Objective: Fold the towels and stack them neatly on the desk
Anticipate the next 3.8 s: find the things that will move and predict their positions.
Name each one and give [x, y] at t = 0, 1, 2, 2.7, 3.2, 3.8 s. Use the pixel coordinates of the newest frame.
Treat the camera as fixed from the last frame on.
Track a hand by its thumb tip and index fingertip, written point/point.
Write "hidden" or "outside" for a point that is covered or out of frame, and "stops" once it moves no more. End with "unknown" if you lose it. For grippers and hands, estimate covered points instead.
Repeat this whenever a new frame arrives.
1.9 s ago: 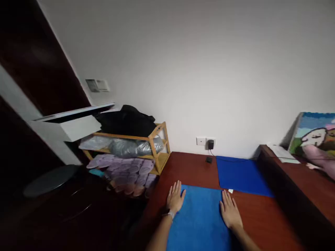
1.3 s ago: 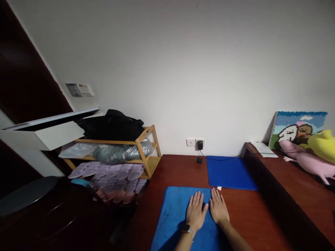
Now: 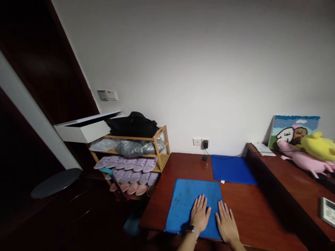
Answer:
small bright blue towel: [193, 205] [193, 205] [193, 205] [190, 214] outside [257, 178]
small dark blue towel: [232, 169] [232, 169] [250, 210] [253, 211] stops
left hand: [208, 207]/[207, 196] [174, 204]/[170, 193] [173, 207]/[173, 196] [157, 233]/[163, 230] unknown
right hand: [216, 214]/[218, 203] [221, 192]/[220, 185] [238, 242]/[236, 227] [219, 240]/[211, 238] outside/[253, 248] [300, 179]/[292, 175]

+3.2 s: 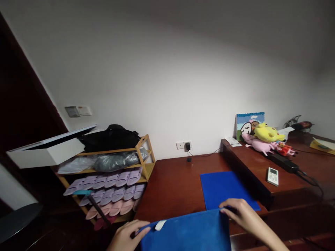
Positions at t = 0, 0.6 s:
small bright blue towel: [187, 235] [220, 162]
right hand: [220, 210]/[219, 211] [246, 156]/[243, 155]

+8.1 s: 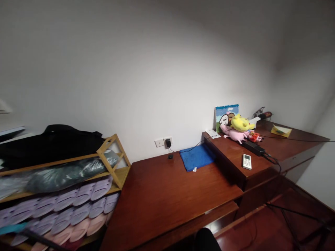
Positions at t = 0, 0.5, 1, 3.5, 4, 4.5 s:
large gray-blue towel: hidden [237, 237] outside outside outside [177, 214]

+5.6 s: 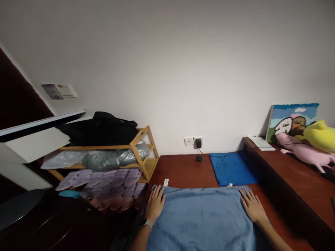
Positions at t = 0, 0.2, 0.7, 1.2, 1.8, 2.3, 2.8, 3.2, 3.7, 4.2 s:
right hand: [242, 199]/[240, 189] [241, 198]/[241, 188] [243, 198]/[243, 189] [193, 203]/[194, 191] [241, 197]/[240, 187] [244, 196]/[246, 187] [184, 204]/[185, 191] [239, 203]/[237, 193] [247, 204]/[246, 192] [191, 208]/[192, 194]

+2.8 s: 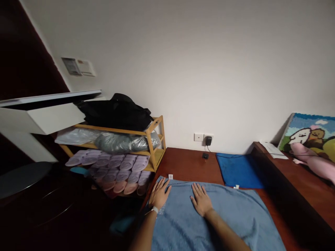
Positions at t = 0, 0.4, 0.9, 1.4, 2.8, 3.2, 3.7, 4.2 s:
left hand: [170, 186]/[170, 179] [169, 186]/[169, 179] [168, 186]/[170, 179] [168, 186]/[170, 179] [162, 218]/[163, 203] [162, 216]/[163, 203] [160, 215]/[162, 204] [168, 198]/[168, 188]
right hand: [191, 196]/[192, 184] [245, 204]/[242, 194] [252, 206]/[251, 195] [198, 201]/[199, 188] [188, 228]/[188, 209] [255, 228]/[253, 213] [256, 226]/[257, 212] [204, 211]/[203, 198]

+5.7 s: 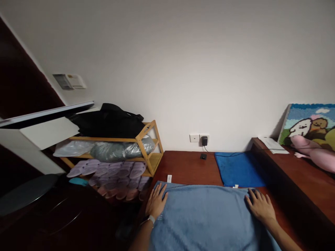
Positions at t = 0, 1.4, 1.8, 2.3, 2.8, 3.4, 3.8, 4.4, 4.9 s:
large gray-blue towel: [206, 218] [206, 218] [206, 218] [206, 218] [204, 218] [183, 222] [180, 219] [182, 223] [183, 225]
left hand: [166, 193]/[166, 184] [208, 194]/[210, 185] [208, 193]/[210, 186] unknown
right hand: [246, 199]/[249, 189] [244, 195]/[247, 186] [255, 198]/[254, 188] [262, 195]/[257, 189] [259, 187]/[256, 189] [170, 178]/[168, 177] [156, 190]/[157, 189] [160, 191]/[160, 190] [220, 212]/[215, 198]

